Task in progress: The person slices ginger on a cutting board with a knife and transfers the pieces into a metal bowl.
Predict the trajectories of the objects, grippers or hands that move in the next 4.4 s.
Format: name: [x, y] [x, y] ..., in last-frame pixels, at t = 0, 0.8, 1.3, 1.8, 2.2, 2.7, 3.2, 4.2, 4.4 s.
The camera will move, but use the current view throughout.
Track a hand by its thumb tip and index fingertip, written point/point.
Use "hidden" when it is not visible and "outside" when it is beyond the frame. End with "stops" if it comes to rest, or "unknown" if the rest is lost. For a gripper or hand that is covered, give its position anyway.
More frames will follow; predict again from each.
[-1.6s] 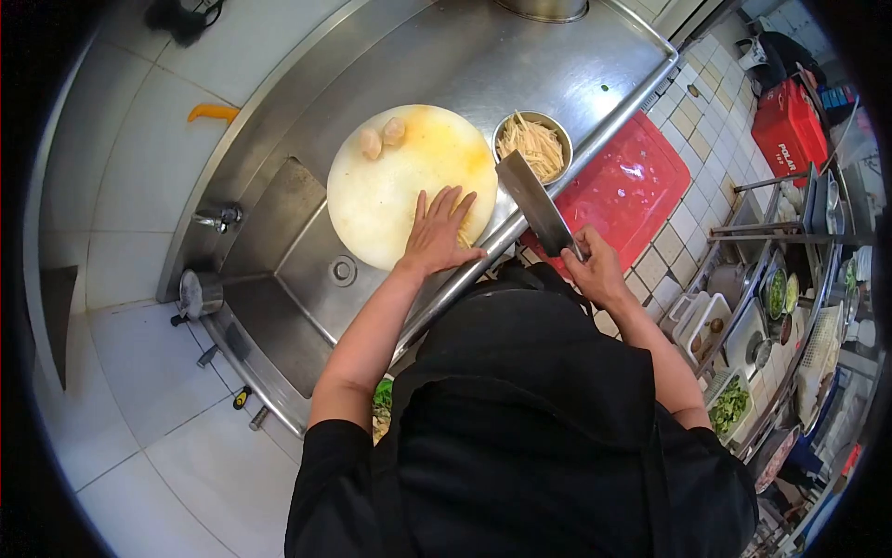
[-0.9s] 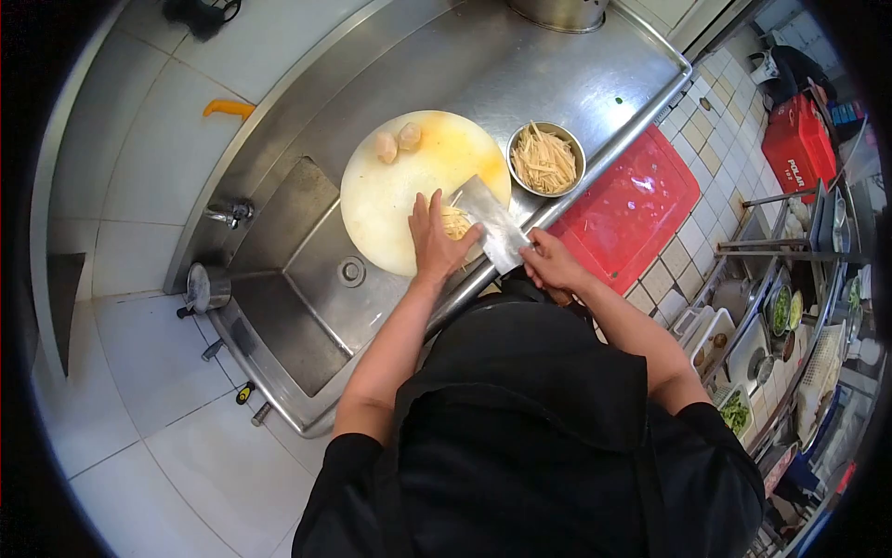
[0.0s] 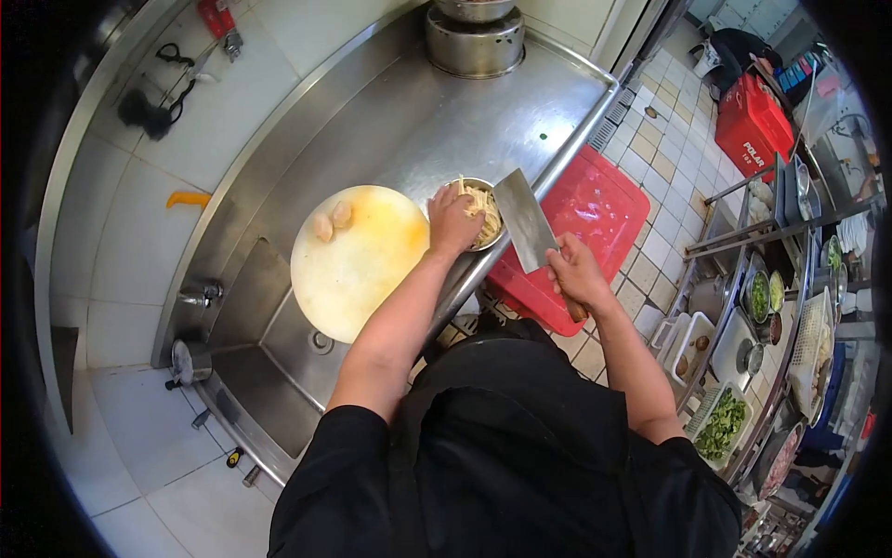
steel cleaver: [530, 230] [540, 233] [537, 236] [530, 236] [520, 251] [459, 251] [428, 292] [407, 305] [404, 308]
peeled ginger chunk: [343, 215] [343, 215] [343, 215] [344, 223] [345, 230] [388, 263] [378, 294] [379, 301] [377, 305]
left hand: [480, 213]/[474, 201] [465, 203]/[463, 192] [428, 233]/[424, 234] [382, 215]/[372, 201] [352, 239]/[348, 220] [401, 275]/[393, 250] [387, 292]/[372, 283] [390, 307]/[370, 297] [389, 310]/[371, 297]
right hand: [549, 251]/[550, 253] [559, 258]/[559, 260] [557, 263]/[557, 264] [552, 263]/[555, 266] [538, 288]/[537, 281] [476, 291]/[475, 282] [456, 326]/[454, 309] [445, 332]/[441, 317] [449, 338]/[448, 325]

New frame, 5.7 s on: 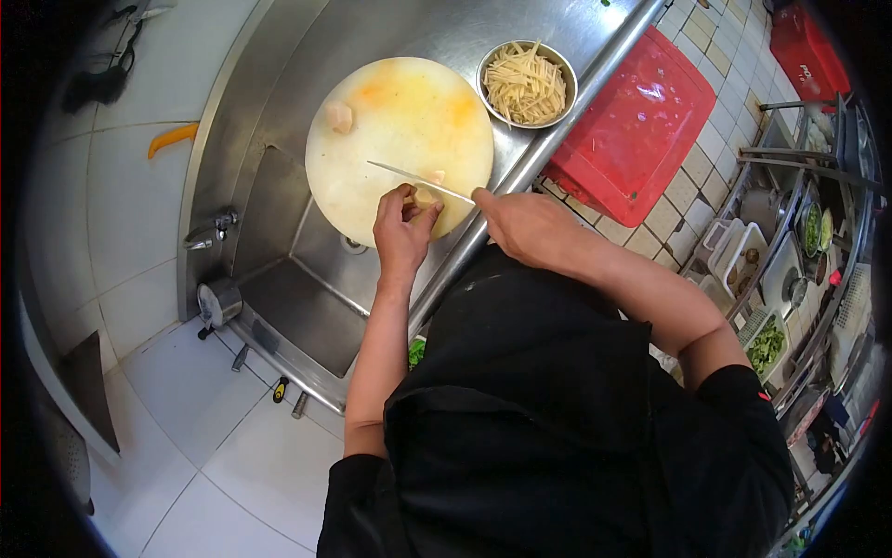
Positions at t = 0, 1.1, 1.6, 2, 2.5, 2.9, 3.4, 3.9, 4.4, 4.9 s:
steel cleaver: [436, 187] [423, 186] [452, 203] [437, 195] [418, 184] [443, 180] [456, 207] [434, 192] [453, 204] [436, 194]
right hand: [499, 221]/[492, 205] [483, 215]/[469, 200] [517, 241]/[510, 222] [500, 234]/[490, 214] [471, 213]/[462, 197] [500, 217]/[496, 201] [518, 245]/[516, 231] [494, 225]/[484, 210] [515, 243]/[513, 226] [494, 227]/[489, 212]

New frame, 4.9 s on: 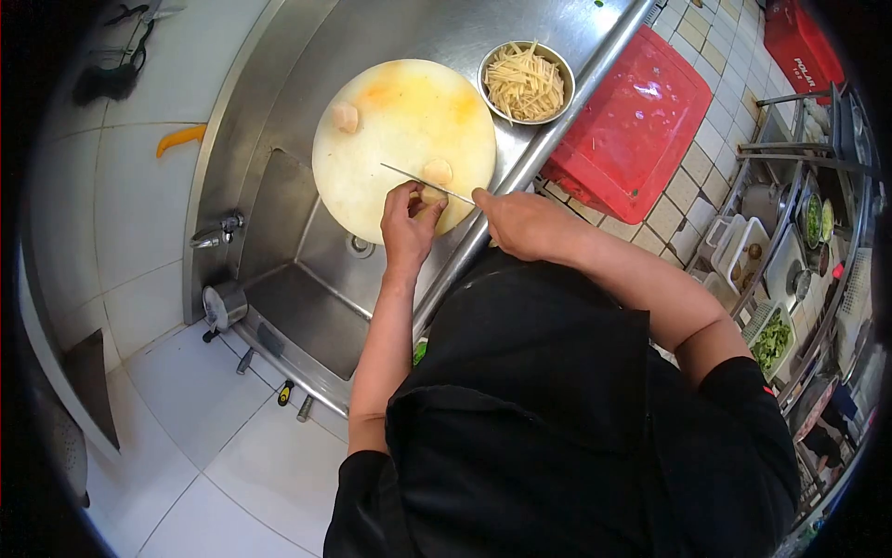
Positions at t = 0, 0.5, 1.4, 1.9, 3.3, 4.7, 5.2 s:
steel cleaver: [440, 188] [450, 179] [508, 168] [512, 183] [490, 179] [496, 195] [494, 196]
peeled ginger chunk: [432, 197] [432, 197] [376, 201] stops
bunch of thinly cut ginger: [438, 170] [438, 170] [437, 172] [437, 198] [441, 198] stops
left hand: [443, 204]/[422, 185] [447, 204]/[421, 183] [438, 180]/[430, 149] [442, 206]/[432, 188] [436, 215]/[428, 187] [451, 198]/[444, 181] [443, 199]/[440, 188]
right hand: [498, 220]/[493, 206] [504, 209]/[500, 195] [553, 207]/[553, 192] [561, 219]/[563, 207] [539, 199]/[540, 189] [533, 230]/[536, 216] [538, 220]/[540, 208]

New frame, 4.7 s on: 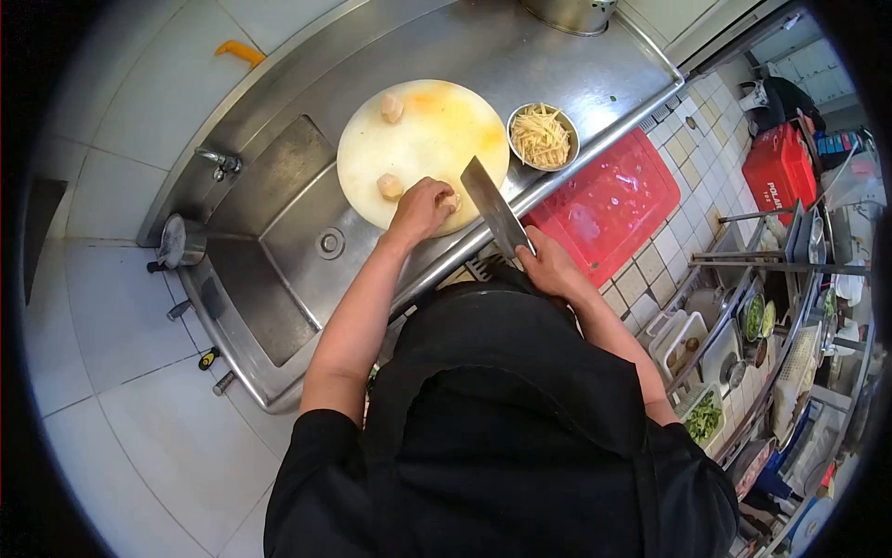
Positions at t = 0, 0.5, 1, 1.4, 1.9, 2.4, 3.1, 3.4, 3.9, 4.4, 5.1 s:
steel cleaver: [498, 212] [496, 211] [497, 211] [495, 211] [503, 208] [498, 212] [502, 211] [497, 212] [473, 193] [466, 195] [460, 193]
right hand: [522, 249]/[524, 240] [528, 241]/[530, 234] [529, 242]/[530, 233] [527, 244]/[527, 235] [537, 242]/[538, 236] [538, 243]/[537, 231] [544, 243]/[547, 236] [538, 241]/[540, 234] [511, 216]/[511, 208] [511, 223]/[510, 212] [501, 218]/[500, 209]

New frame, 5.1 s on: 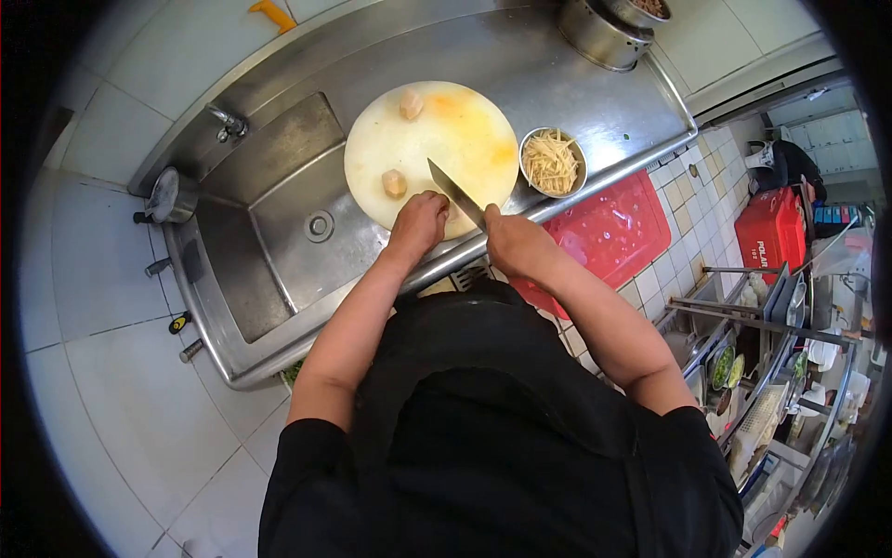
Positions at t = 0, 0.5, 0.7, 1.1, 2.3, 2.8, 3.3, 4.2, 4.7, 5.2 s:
right hand: [501, 235]/[500, 225] [492, 235]/[493, 225] [491, 240]/[493, 232] [487, 237]/[490, 229] [484, 234]/[486, 226] [487, 249]/[490, 241] [485, 238]/[487, 228] [484, 246]/[487, 240] [481, 238]/[483, 230] [482, 256]/[486, 246]

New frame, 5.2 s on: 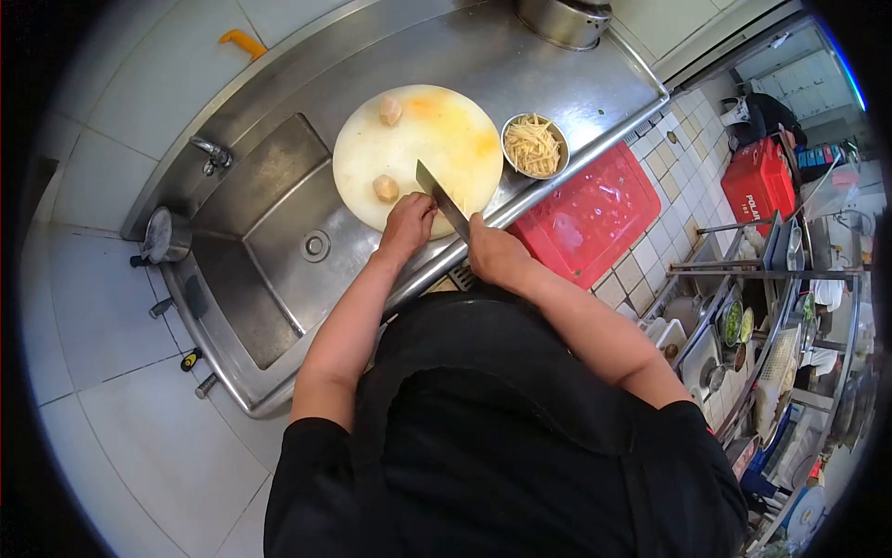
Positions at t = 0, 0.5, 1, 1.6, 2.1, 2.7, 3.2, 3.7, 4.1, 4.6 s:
steel cleaver: [449, 206] [444, 199] [449, 210] [450, 209] [447, 192] [477, 226] [515, 221] [469, 226] [559, 180] [614, 211]
bunch of thinly cut ginger: [442, 220] [442, 220] [442, 220] [442, 220] [442, 220] [463, 209] [465, 202] [476, 203] [579, 148] [557, 142]
left hand: [434, 213]/[435, 205] [432, 210]/[433, 204] [433, 211]/[433, 205] [432, 213]/[432, 204] [422, 206]/[419, 199] [465, 214]/[446, 215] [435, 191]/[431, 179] [448, 182]/[428, 164] [536, 131]/[532, 117] [525, 140]/[523, 136]
right hand: [481, 246]/[483, 235] [476, 230]/[478, 220] [482, 248]/[483, 239] [481, 238]/[482, 228] [487, 226]/[487, 213] [500, 251]/[507, 229] [542, 260]/[548, 253] [483, 239]/[482, 245] [569, 205]/[564, 209] [621, 235]/[621, 244]

